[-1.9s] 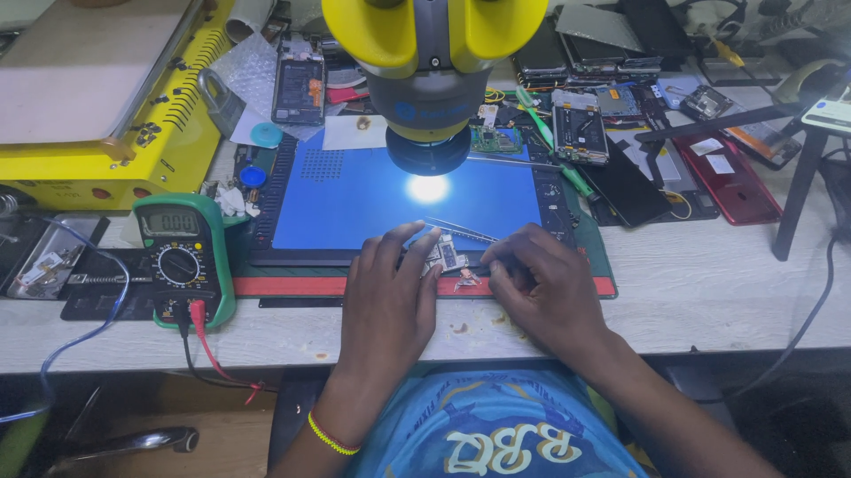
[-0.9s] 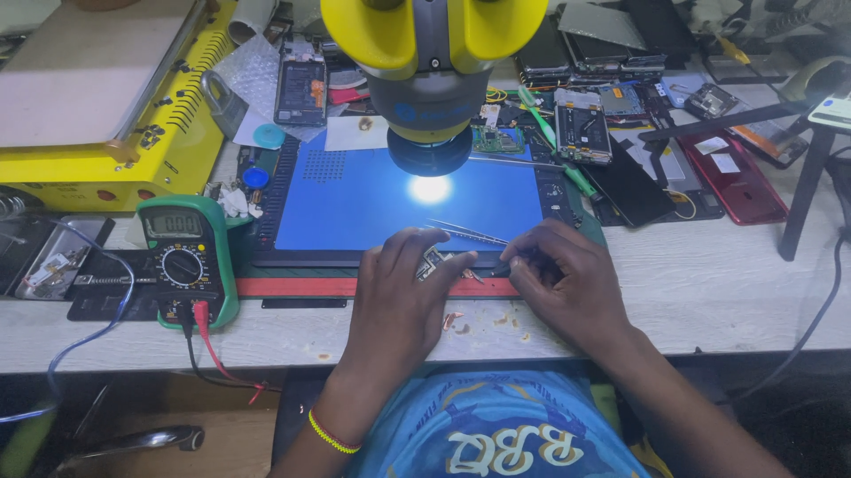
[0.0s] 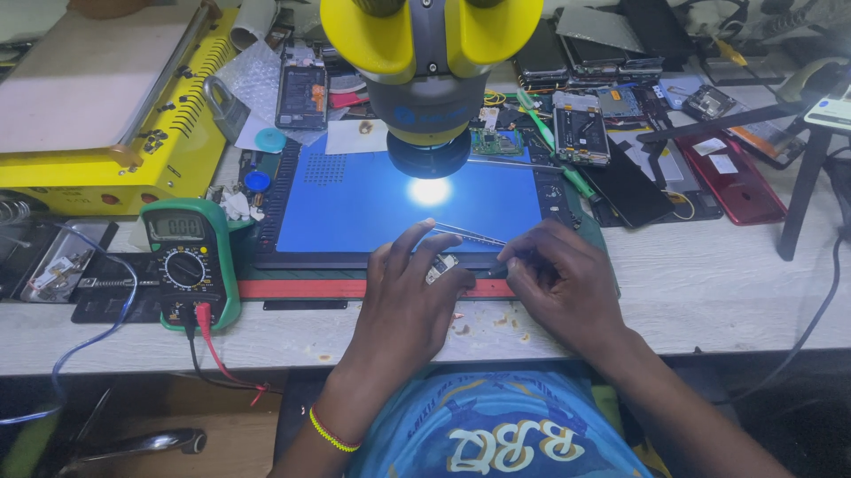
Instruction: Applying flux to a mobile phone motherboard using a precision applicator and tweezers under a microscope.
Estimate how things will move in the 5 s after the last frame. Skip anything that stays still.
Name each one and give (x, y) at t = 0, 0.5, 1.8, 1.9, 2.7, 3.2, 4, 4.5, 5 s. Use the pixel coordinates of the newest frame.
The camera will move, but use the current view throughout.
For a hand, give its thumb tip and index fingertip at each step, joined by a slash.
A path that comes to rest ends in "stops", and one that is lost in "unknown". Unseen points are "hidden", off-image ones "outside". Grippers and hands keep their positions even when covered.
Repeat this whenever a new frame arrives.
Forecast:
broad steel tweezers: (517, 163) (517, 163) (517, 163) (517, 163) (517, 163) (517, 163) (517, 163) (507, 164) (479, 215)
right hand: (512, 257)/(502, 258) (512, 259)/(502, 258) (510, 256)/(500, 252) (503, 257)/(495, 254) (455, 350)/(452, 345) (511, 264)/(515, 252) (547, 178)/(549, 171) (524, 170)/(525, 168) (498, 242)/(502, 220)

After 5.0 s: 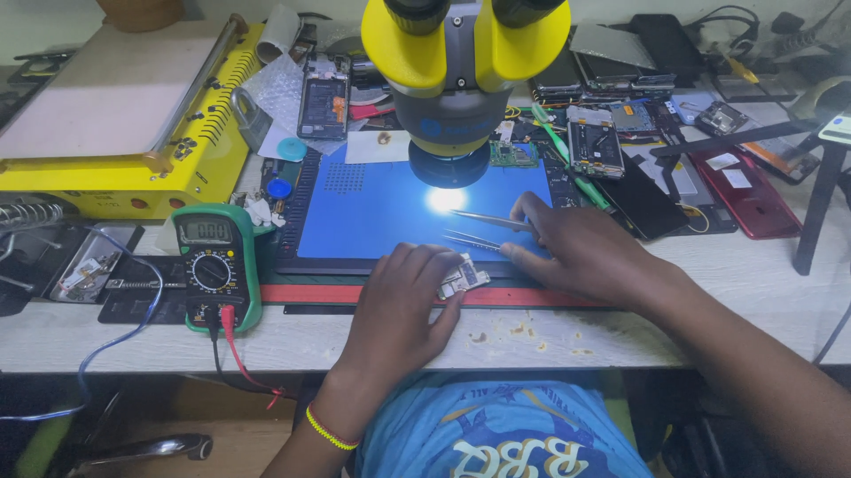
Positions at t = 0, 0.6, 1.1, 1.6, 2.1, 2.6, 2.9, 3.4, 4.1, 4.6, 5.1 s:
small phone motherboard: (461, 278) (482, 289) (490, 300) (486, 302) (483, 304) (488, 309) (489, 307) (490, 305) (489, 298) (516, 238) (493, 235)
thin silver tweezers: (495, 246) (506, 192) (512, 203) stops
broad steel tweezers: (500, 222) (521, 180) (494, 245) (485, 277) (486, 284) (484, 290) (483, 286) (487, 285) (488, 276) (526, 212) (495, 202)
dark metal circuit board holder: (157, 289) (157, 289) (157, 289) (157, 289) (157, 289) (155, 291) (152, 298) (157, 312) (33, 296) (442, 288) (456, 272)
left hand: (453, 294)/(461, 260) (471, 314)/(484, 293) (480, 320)/(484, 299) (133, 261)/(139, 260) (150, 294)/(173, 269) (112, 351)/(133, 277) (153, 317)/(164, 290) (148, 321)/(153, 311) (3, 308)/(18, 310) (411, 287)/(429, 281) (437, 253)/(458, 255)
right hand: (516, 249)/(519, 228) (529, 202)/(529, 192) (515, 267)/(509, 253) (491, 331)/(499, 282) (491, 325)/(497, 283) (491, 326)/(491, 288) (489, 328)/(493, 287) (489, 327)/(493, 285) (490, 317)/(494, 278) (514, 261)/(516, 232) (500, 245)/(493, 209)

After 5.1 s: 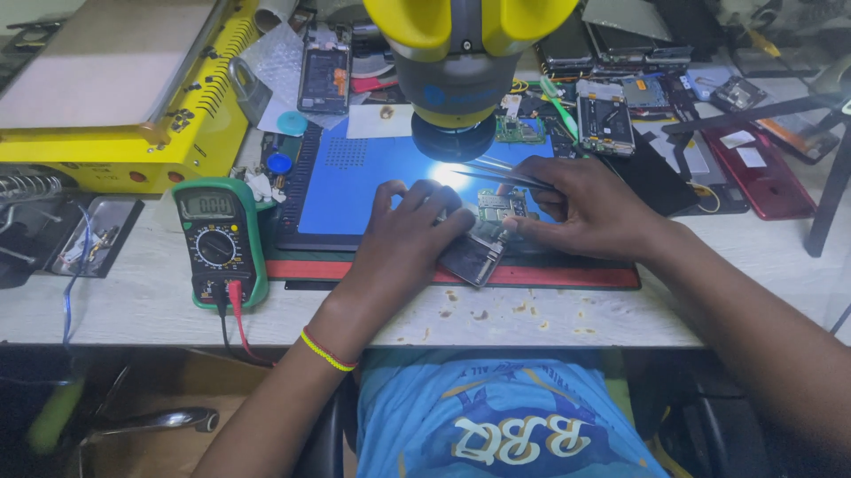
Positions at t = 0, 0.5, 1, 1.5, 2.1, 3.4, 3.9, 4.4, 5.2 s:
small phone motherboard: (501, 210) (477, 219) (485, 212) (474, 229) stops
broad steel tweezers: (505, 174) (488, 193) (499, 170) (483, 202) (476, 199) (489, 205) (480, 211) (498, 218) (491, 228)
dark metal circuit board holder: (463, 248) (451, 231) (456, 215) (461, 227) (455, 215) stops
left hand: (444, 228)/(465, 230) (476, 268)/(447, 174) (476, 231)/(441, 169) (461, 199)/(471, 174) (464, 252)/(455, 213) (462, 249)/(456, 213) (462, 250)/(456, 216) (462, 251)/(459, 216) (458, 245)/(451, 214)
right hand: (509, 220)/(502, 183) (491, 233)/(500, 215) (496, 221)/(493, 196) (483, 247)/(484, 218) (478, 241)/(472, 213) (492, 258)/(479, 196) (491, 247)/(478, 198) (484, 248)/(518, 239) (492, 249)/(519, 238)

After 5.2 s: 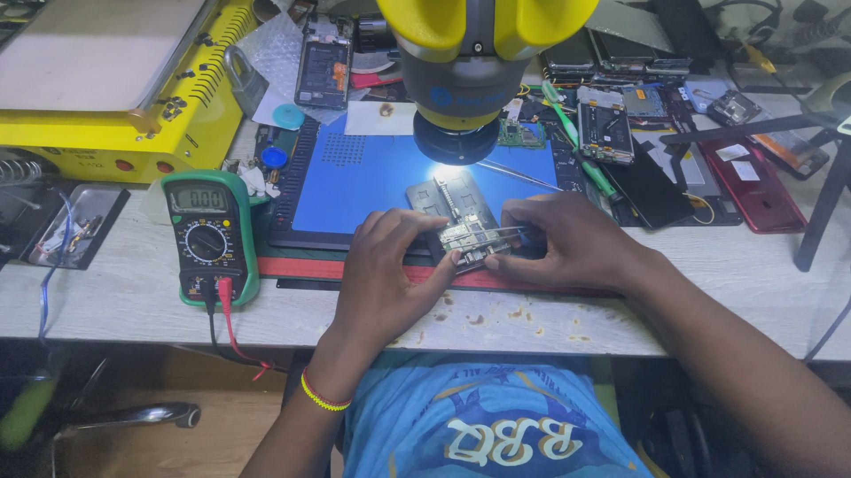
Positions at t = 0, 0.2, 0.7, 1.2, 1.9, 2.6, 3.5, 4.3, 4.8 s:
broad steel tweezers: (489, 236) (491, 236) (491, 240) (492, 258) (500, 207) (504, 212) stops
right hand: (490, 258)/(517, 247) (487, 258)/(517, 252) (499, 250)/(522, 258) (478, 265)/(473, 250) (497, 215)/(487, 212) (494, 225)/(486, 225) (490, 225)/(489, 223) (495, 226)/(491, 224) (495, 233)/(491, 232)

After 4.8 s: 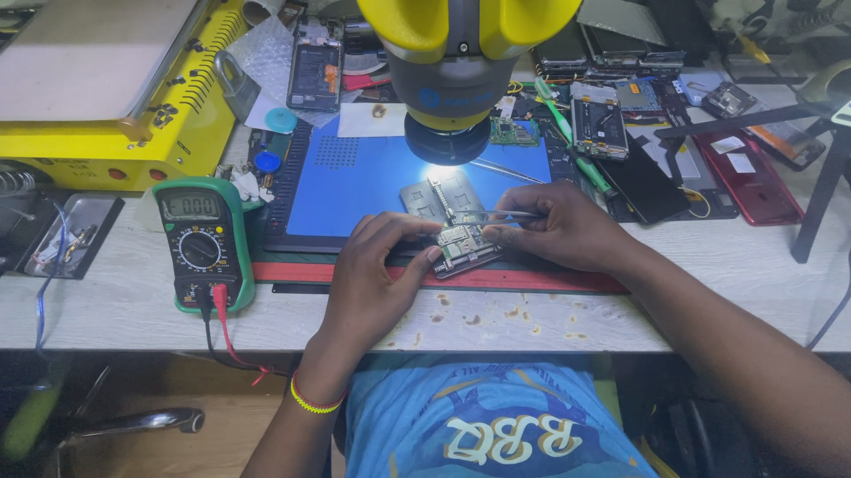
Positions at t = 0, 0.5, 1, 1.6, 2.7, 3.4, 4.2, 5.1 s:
broad steel tweezers: (497, 216) (495, 220) (496, 221) (496, 221) (497, 218) (475, 203) (474, 213) (473, 197)
left hand: (437, 247)/(441, 225) (446, 258)/(444, 223) (450, 259)/(443, 224) (449, 254)/(442, 224) (453, 272)/(444, 222) (454, 272)/(444, 222) (466, 280)/(430, 178) (464, 275)/(431, 178)
right hand: (488, 232)/(485, 231) (487, 257)/(488, 234) (487, 258)/(489, 235) (487, 259)/(490, 235) (482, 236)/(484, 225) (468, 213)/(448, 207) (473, 271)/(453, 218) (465, 194)/(449, 183)

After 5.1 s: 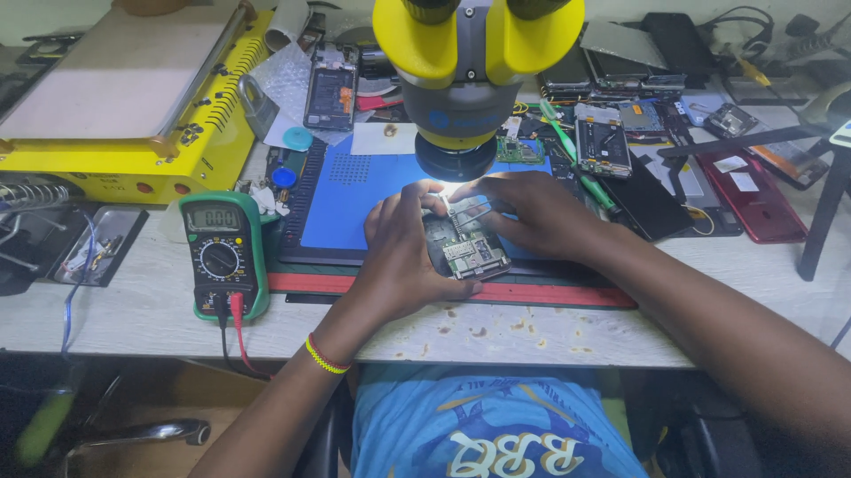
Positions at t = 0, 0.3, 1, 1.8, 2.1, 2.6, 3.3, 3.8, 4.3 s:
broad steel tweezers: (481, 211) (476, 202) (487, 199) (472, 208) (514, 191) (498, 207) (461, 215) (454, 221) (460, 223)
left hand: (472, 287)/(441, 193) (467, 286)/(433, 198) (469, 287)/(436, 201) (473, 291)/(447, 193) (471, 294)/(451, 205) (482, 289)/(454, 200) (475, 289)/(451, 213) (477, 287)/(448, 214) (450, 317)/(417, 205)
right hand: (473, 208)/(458, 197) (464, 213)/(448, 203) (455, 216)/(457, 200) (472, 216)/(467, 196) (511, 217)/(506, 206) (493, 213)/(483, 198) (472, 212)/(465, 203) (468, 219)/(441, 208) (466, 222)/(452, 208)

